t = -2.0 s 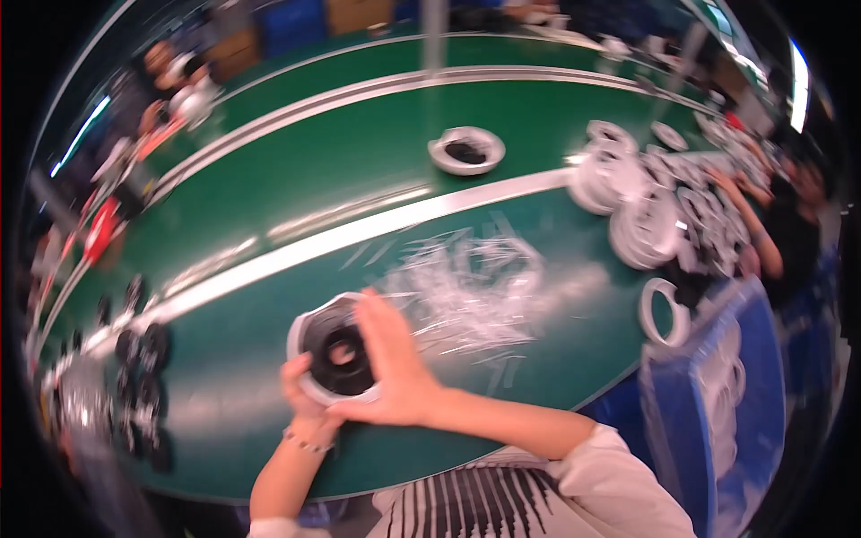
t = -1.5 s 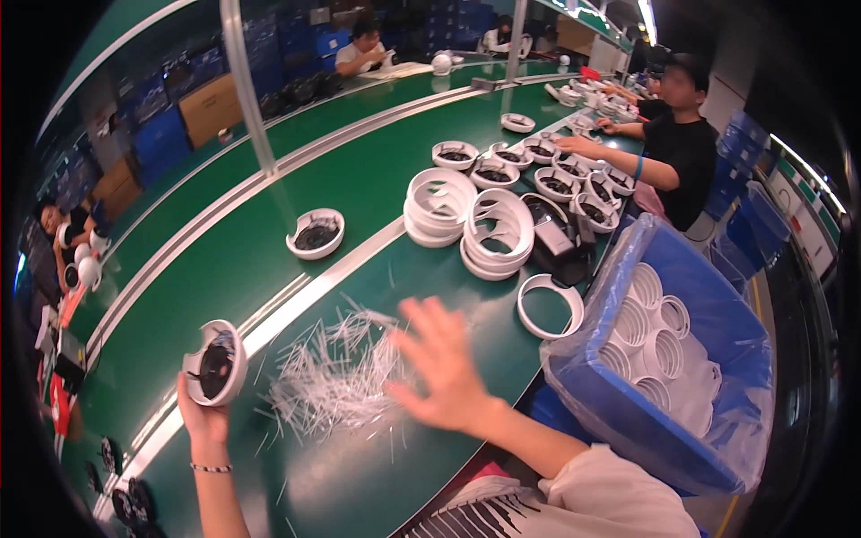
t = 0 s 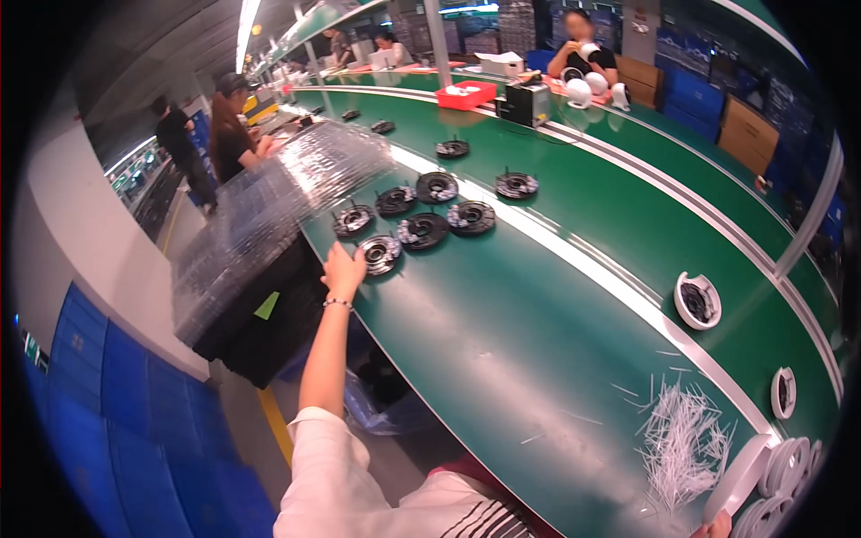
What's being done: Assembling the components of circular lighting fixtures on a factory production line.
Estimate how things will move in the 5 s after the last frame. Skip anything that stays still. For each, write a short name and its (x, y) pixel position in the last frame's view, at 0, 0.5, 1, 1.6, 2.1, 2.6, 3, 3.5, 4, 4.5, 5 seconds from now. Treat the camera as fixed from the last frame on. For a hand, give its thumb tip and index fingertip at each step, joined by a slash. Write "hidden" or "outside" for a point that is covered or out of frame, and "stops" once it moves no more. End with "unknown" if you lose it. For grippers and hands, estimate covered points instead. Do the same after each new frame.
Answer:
white plastic ring housing: (737, 477) (601, 498) (589, 474) (668, 415) (632, 421) (621, 422) (620, 418) (725, 373) (719, 303) (737, 318) (737, 318)
black disc with circuit board: (378, 254) (360, 264) (582, 354) (663, 398) (636, 414) (628, 418) (628, 415) (727, 376) (719, 304) (736, 317) (736, 317)
black disc with circuit board: (517, 184) (517, 184) (517, 184) (517, 184) (517, 184) (517, 184) (517, 184) (517, 184) (517, 184) (623, 257) (641, 267)
left hand: (362, 250)/(338, 244) (336, 259)/(329, 247) (552, 325)/(558, 306) (631, 389)/(635, 362) (613, 360)/(640, 391) (606, 352)/(640, 400) (606, 377)/(633, 398) (625, 282)/(641, 292) (660, 258)/(654, 248) (620, 234)/(601, 213) (629, 253)/(624, 238)
right hand: (713, 521)/(716, 518) (577, 536)/(584, 531) (558, 514)/(613, 455) (618, 452)/(707, 405) (588, 466)/(672, 398) (584, 465)/(665, 398) (575, 455)/(659, 400) (730, 465)/(762, 454) (751, 523)/(757, 524) unknown

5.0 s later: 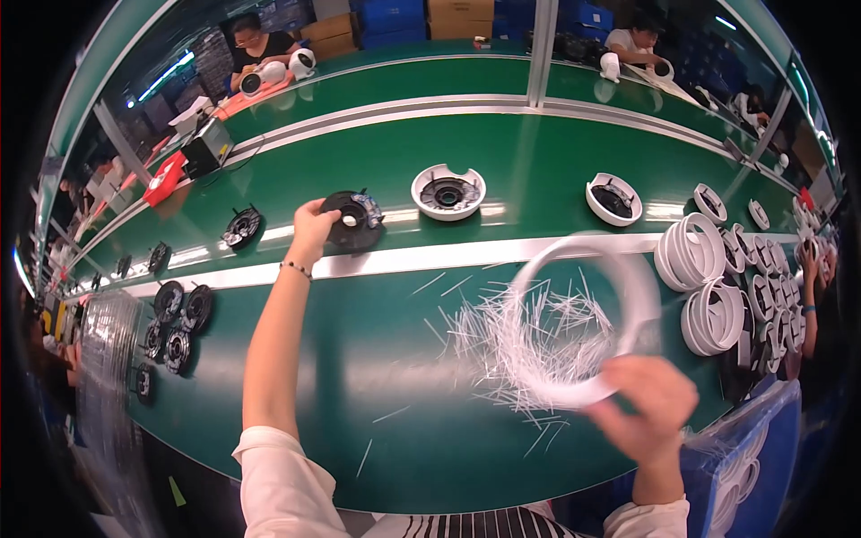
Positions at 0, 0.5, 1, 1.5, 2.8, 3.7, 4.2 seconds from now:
white plastic ring housing: (579, 320) (419, 436) (385, 433) (413, 405) (404, 395) stops
black disc with circuit board: (350, 219) (343, 318) (337, 315) (333, 315) (396, 394) stops
left hand: (340, 212)/(331, 200) (327, 295)/(333, 286) (318, 296)/(328, 283) (305, 297)/(323, 285) (361, 346)/(408, 353) (350, 340)/(421, 352) (339, 339)/(425, 353)
right hand: (582, 398)/(611, 377) (445, 422)/(435, 410) (376, 472)/(357, 404) (420, 454)/(425, 355) (407, 455)/(432, 342) (411, 454)/(413, 356) (400, 451)/(430, 350)

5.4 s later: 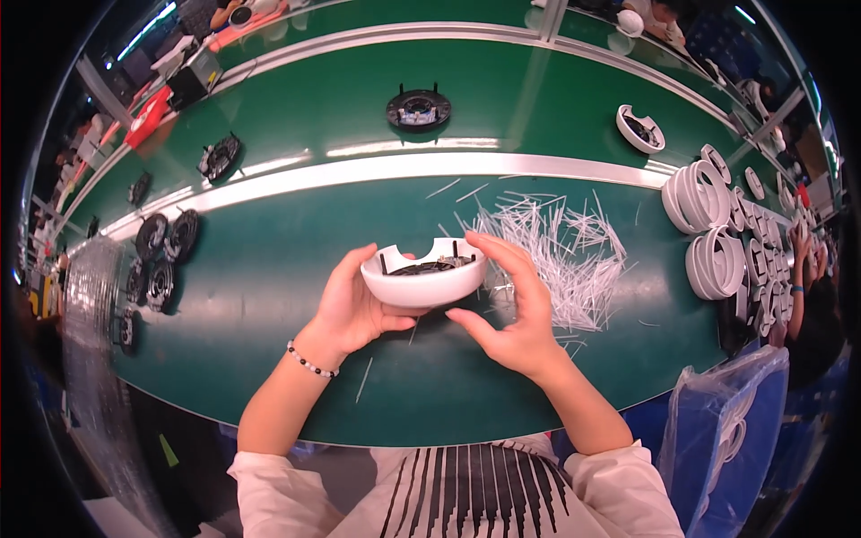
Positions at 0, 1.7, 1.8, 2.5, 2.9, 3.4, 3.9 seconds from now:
white plastic ring housing: (422, 276) (408, 106) stops
black disc with circuit board: (424, 266) (408, 108) stops
white plastic ring housing: (721, 262) (747, 256) (748, 254) (475, 364) (485, 342) (509, 243) (475, 304)
black disc with circuit board: (418, 110) (483, 127) (485, 131) (312, 239) (330, 238) (456, 238) (463, 314)
left hand: (371, 245)/(416, 258) (456, 116)/(452, 108) (454, 127)/(451, 114) (333, 255)/(313, 226) (350, 259)/(328, 228) (474, 300)/(451, 223) (428, 253)/(479, 265)
right hand: (457, 312)/(478, 242) (728, 279)/(732, 271) (724, 285)/(728, 276) (479, 416)/(472, 341) (481, 388)/(496, 281) (488, 306)/(558, 196) (479, 382)/(495, 237)

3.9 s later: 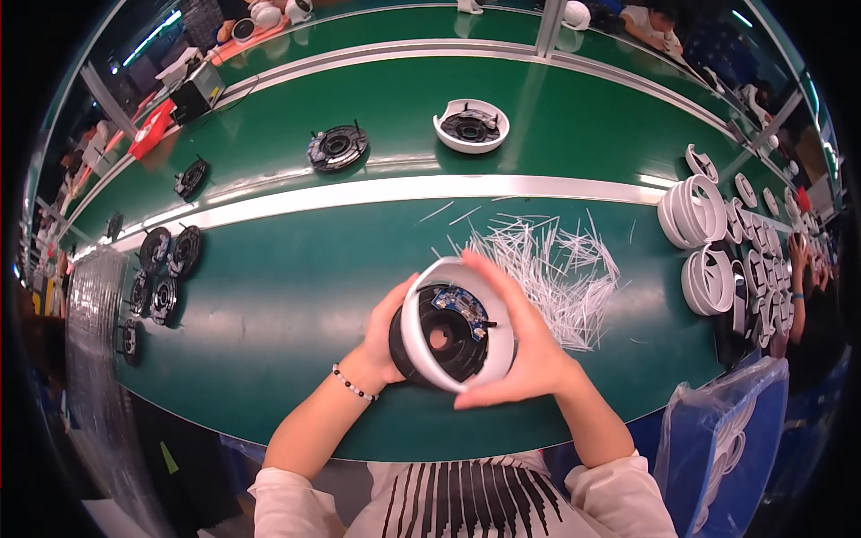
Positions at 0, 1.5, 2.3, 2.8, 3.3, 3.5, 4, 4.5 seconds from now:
white plastic ring housing: (457, 324) (473, 330) (439, 320) (474, 210) (405, 140) (478, 130) stops
black disc with circuit board: (441, 335) (478, 324) (439, 320) (488, 211) (415, 142) (505, 138) stops
white plastic ring housing: (712, 280) (712, 280) (712, 280) (712, 280) (713, 282) (729, 276) (737, 258) (698, 260)
black disc with circuit board: (338, 148) (338, 148) (338, 148) (338, 148) (338, 148) (338, 148) (532, 143) (460, 170)
left hand: (415, 274)/(465, 286) (419, 264)/(488, 290) (404, 303)/(449, 283) (321, 194)/(352, 187) (302, 129)/(316, 133) (305, 108)/(304, 103) (488, 134)/(476, 119) (416, 180)/(405, 162)
right hand: (458, 400)/(475, 260) (458, 396)/(474, 278) (424, 371)/(471, 271) (622, 238)/(660, 206) (687, 272)/(688, 275) (715, 273)/(718, 274) (715, 279)/(720, 273) (660, 304)/(669, 301)

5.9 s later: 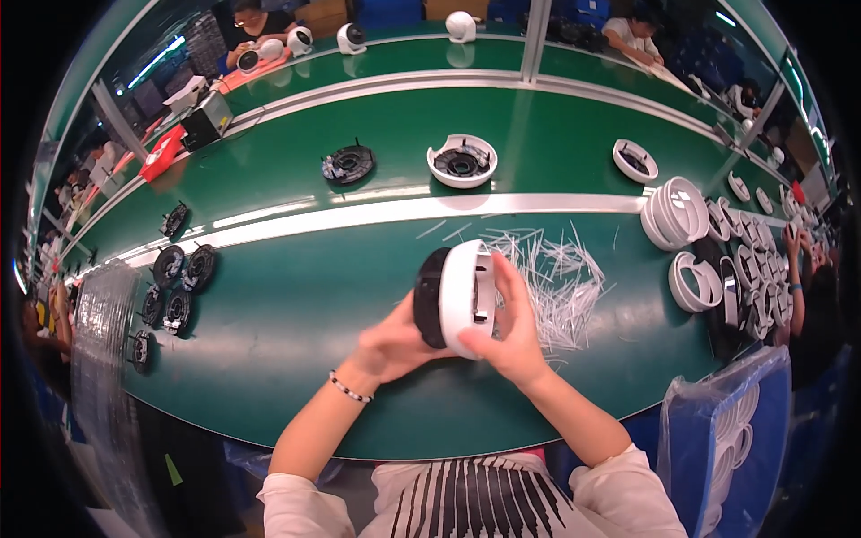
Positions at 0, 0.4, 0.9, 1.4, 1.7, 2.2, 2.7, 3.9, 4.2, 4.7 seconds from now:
white plastic ring housing: (468, 299) (441, 318) (423, 327) (425, 325) (415, 313) (416, 316) (401, 187) (419, 143) stops
black disc with circuit board: (436, 297) (424, 325) (427, 331) (428, 330) (419, 317) (414, 317) (390, 192) (419, 145) stops
white plastic ring housing: (696, 280) (696, 280) (696, 280) (696, 280) (696, 280) (696, 280) (699, 278) (678, 248) (599, 308) (456, 385)
black disc with circuit board: (348, 165) (348, 165) (348, 165) (348, 165) (348, 165) (348, 165) (348, 165) (508, 151) (450, 186) (346, 277)
left hand: (412, 316)/(450, 274) (386, 286)/(441, 282) (366, 290)/(449, 295) (386, 293)/(447, 300) (391, 297)/(431, 284) (381, 286)/(435, 301) (349, 190)/(353, 185) (471, 158)/(464, 147) (421, 206)/(415, 189) (376, 284)/(371, 257)
right hand: (457, 339)/(499, 254) (426, 378)/(473, 271) (417, 392)/(454, 283) (423, 387)/(454, 275) (416, 380)/(446, 281) (426, 362)/(434, 321) (670, 254)/(688, 243) (675, 271)/(679, 267) (590, 377)/(599, 372) (451, 436)/(449, 407)

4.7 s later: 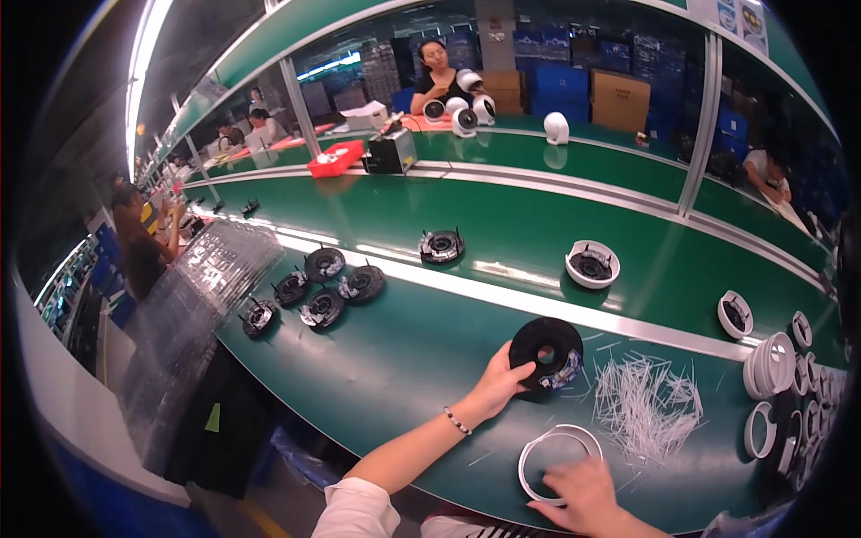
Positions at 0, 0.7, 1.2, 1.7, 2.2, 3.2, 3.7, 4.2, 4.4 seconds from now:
white plastic ring housing: (561, 465) (600, 379) (581, 385) (563, 392) (567, 390) (647, 279) stops
black disc with circuit board: (546, 355) (551, 370) (546, 401) (553, 401) (557, 396) (646, 279) stops
white plastic ring housing: (760, 430) (760, 430) (760, 430) (760, 430) (760, 430) (761, 434) (586, 445) (557, 450) (564, 437)
black disc with circuit board: (441, 246) (441, 246) (441, 246) (441, 246) (441, 246) (441, 246) (556, 296) (554, 355) (551, 347)
left hand: (533, 365)/(534, 342) (548, 397)/(554, 366) (524, 365)/(565, 376) (512, 364)/(564, 376) (527, 391)/(562, 378) (589, 258)/(586, 247) (538, 281)/(535, 269) (519, 346)/(524, 327) (518, 351)/(518, 325)
right hand: (540, 504)/(553, 480) (568, 432)/(631, 363) (548, 448)/(610, 369) (528, 453)/(587, 375) (521, 447)/(594, 373) (749, 456)/(755, 453) (588, 502)/(582, 487) (535, 500)/(568, 418) (544, 474)/(598, 398)

